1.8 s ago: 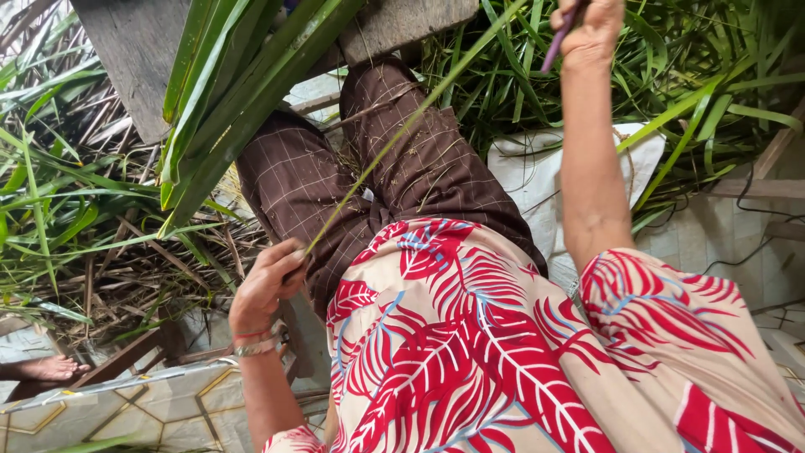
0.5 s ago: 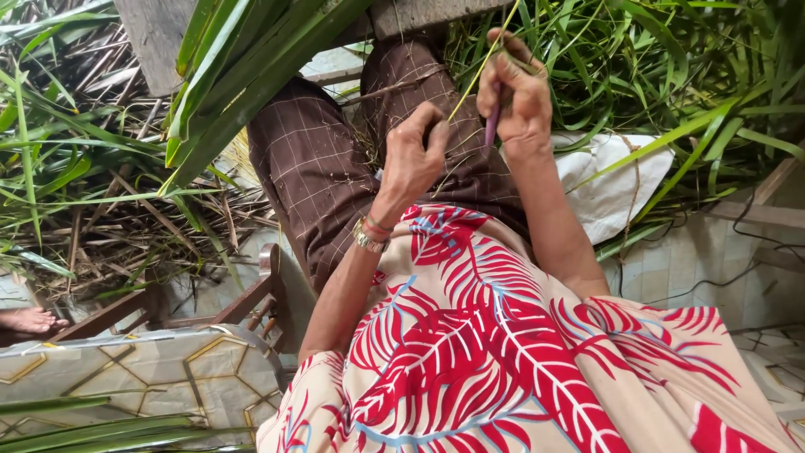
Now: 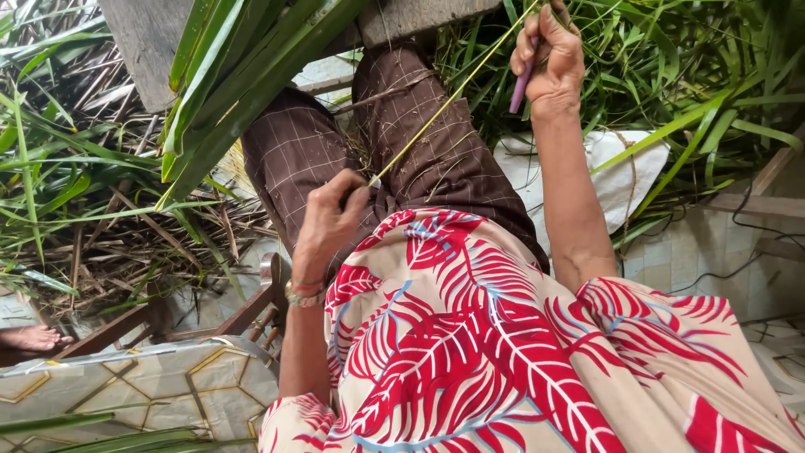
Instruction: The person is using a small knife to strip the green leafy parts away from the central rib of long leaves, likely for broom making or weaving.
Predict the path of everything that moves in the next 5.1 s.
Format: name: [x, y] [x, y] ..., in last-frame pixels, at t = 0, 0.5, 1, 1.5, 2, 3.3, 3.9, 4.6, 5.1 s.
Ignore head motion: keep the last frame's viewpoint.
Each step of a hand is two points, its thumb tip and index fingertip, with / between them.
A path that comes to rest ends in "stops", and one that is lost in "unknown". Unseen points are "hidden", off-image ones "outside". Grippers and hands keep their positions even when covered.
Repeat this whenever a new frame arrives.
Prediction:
small knife with purple handle: [533, 50] [562, 31] [606, 17] [626, 10] [610, 65] [489, 75] [537, 34] [507, 82] [464, 102]
thin yellow-green palm leaf rib: [463, 86] [438, 95] [431, 106] [433, 108] [343, 50] [466, 60] [454, 75] [313, 62] [338, 182]
left hand: [364, 190]/[366, 199] [296, 222]/[298, 231] [263, 239]/[263, 246] [264, 243]/[262, 252] [314, 175]/[322, 179] [410, 140]/[411, 148] [363, 171]/[364, 172] [361, 97]/[359, 93] [428, 119]/[423, 108]
right hand: [544, 8]/[548, 7] outside/[572, 2] outside outside [572, 53]/[607, 61] [477, 47]/[472, 47] outside/[539, 6] [490, 70]/[491, 71] [456, 94]/[449, 77]

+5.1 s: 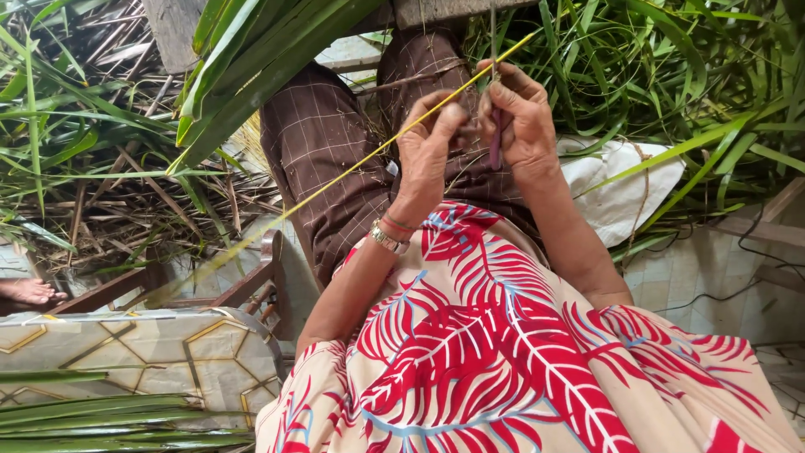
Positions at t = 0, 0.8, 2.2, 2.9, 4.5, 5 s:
small knife with purple handle: [496, 94] [511, 108] [557, 70] [518, 107] [633, 74] [600, 111]
thin yellow-green palm leaf rib: [358, 164] [483, 110] [416, 174] [394, 182] [352, 197] hidden
left hand: [458, 108]/[455, 96] [471, 121]/[474, 134] [467, 127]/[466, 141] [473, 114]/[466, 115] [405, 136]/[408, 143] unknown
right hand: [489, 86]/[483, 67] [501, 103]/[494, 91] [553, 41]/[545, 40] [507, 89]/[498, 84] [642, 40]/[639, 46] [603, 87]/[598, 91]

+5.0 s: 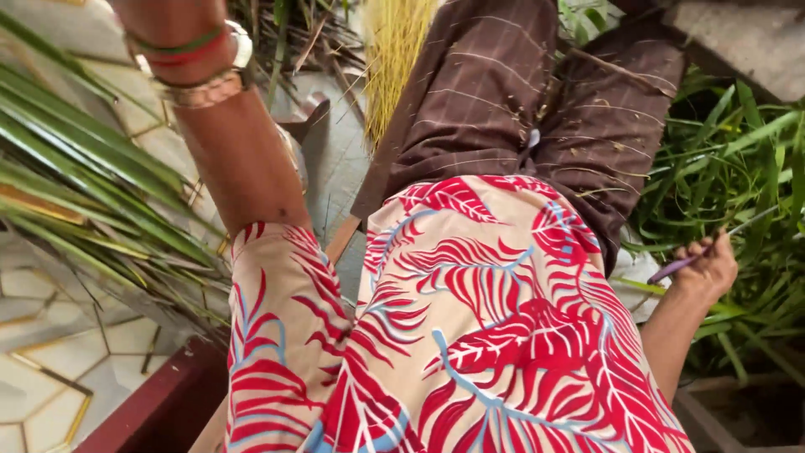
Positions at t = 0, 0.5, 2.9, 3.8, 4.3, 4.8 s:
small knife with purple handle: [707, 245] [683, 270] [638, 124] [589, 105] [592, 113] [595, 119]
long palm leaf with yellow rib: hidden hidden [551, 1] [578, 14] [586, 24] [588, 30]
right hand: [728, 229]/[722, 230] [702, 248]/[697, 246] [629, 138]/[643, 114] [581, 113]/[594, 88] [585, 123]/[599, 97] [588, 125]/[603, 101]

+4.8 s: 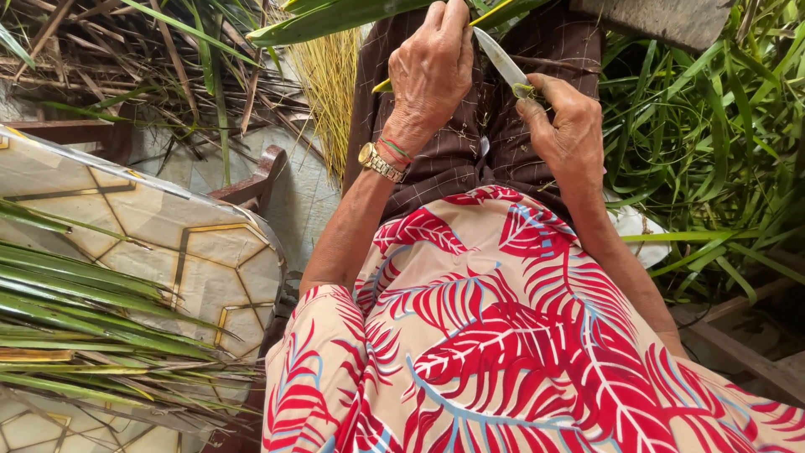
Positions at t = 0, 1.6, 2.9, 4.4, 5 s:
small knife with purple handle: [527, 93] hidden hidden [594, 108] [653, 119]
long palm leaf with yellow rib: [493, 13] [477, 19] [653, 67] [639, 62] [611, 110]
green leaf blade strip: hidden [517, 37] [721, 135] hidden hidden
left hand: [466, 25]/[460, 25] [422, 69]/[423, 68] [605, 106]/[610, 104] [580, 95]/[579, 94] [507, 151]/[506, 157]
right hand: [522, 102]/[529, 74] outside [764, 129]/[785, 146] [590, 108]/[595, 92] [666, 89]/[672, 83]

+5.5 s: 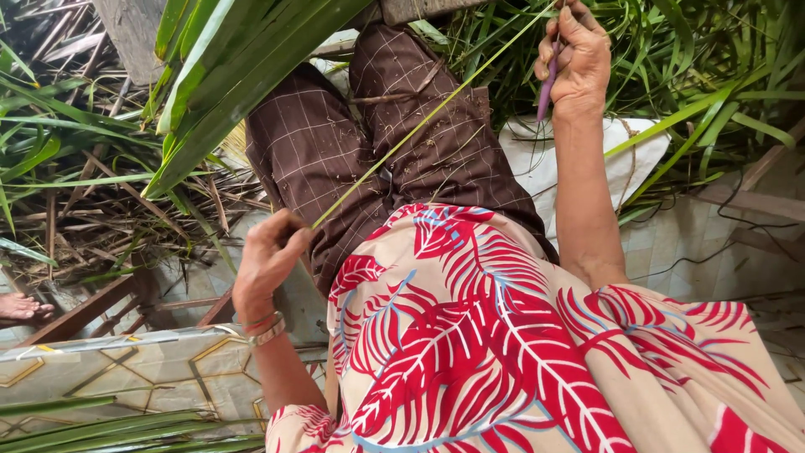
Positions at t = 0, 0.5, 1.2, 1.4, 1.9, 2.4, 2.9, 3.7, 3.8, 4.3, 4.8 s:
small knife with purple handle: [553, 57] [593, 43] [626, 81] [586, 78] [462, 118] [463, 104] [493, 87] [476, 98] [482, 99] [516, 78] [537, 69]
long palm leaf with yellow rib: [440, 107] [415, 107] [353, 61] [438, 58] [488, 62] [477, 56] [476, 69] [478, 59] [478, 66] [450, 121] [428, 135]
left hand: [308, 234]/[307, 241] [207, 274]/[208, 274] [285, 152]/[291, 154] [397, 115]/[399, 117] [452, 106]/[449, 121] [449, 99]/[447, 111] [436, 137]/[433, 149] [446, 91]/[445, 102] [451, 98]/[449, 108] [394, 178]/[393, 188] [346, 205]/[347, 213]
right hand: [562, 11]/[564, 6] outside/[604, 8] [611, 56]/[619, 76] [572, 87]/[571, 67] [463, 130]/[455, 96] [460, 109]/[457, 83] [495, 55]/[485, 37] [481, 66]/[476, 48] [487, 67]/[481, 50] [525, 39]/[516, 29] [553, 25]/[544, 19]

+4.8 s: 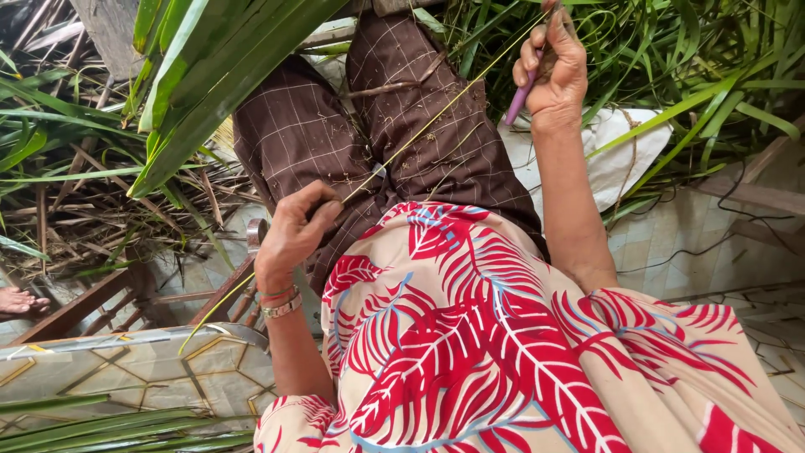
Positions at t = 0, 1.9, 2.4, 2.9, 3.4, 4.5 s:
small knife with purple handle: [536, 60] [559, 77] [546, 81] [469, 80] [466, 83] [551, 62]
long palm leaf with yellow rib: [421, 131] [299, 152] [231, 138] [262, 174] [297, 170] [341, 182]
left hand: [338, 204]/[339, 212] [228, 45]/[197, 68] [170, 159]/[162, 159] [277, 175]/[276, 177] [373, 94]/[373, 106] [417, 132]/[426, 140]
right hand: [553, 14]/[544, 7] [553, 81]/[567, 39] [540, 87]/[544, 65] [464, 91]/[456, 58] [464, 97]/[456, 69] [539, 48]/[545, 36]

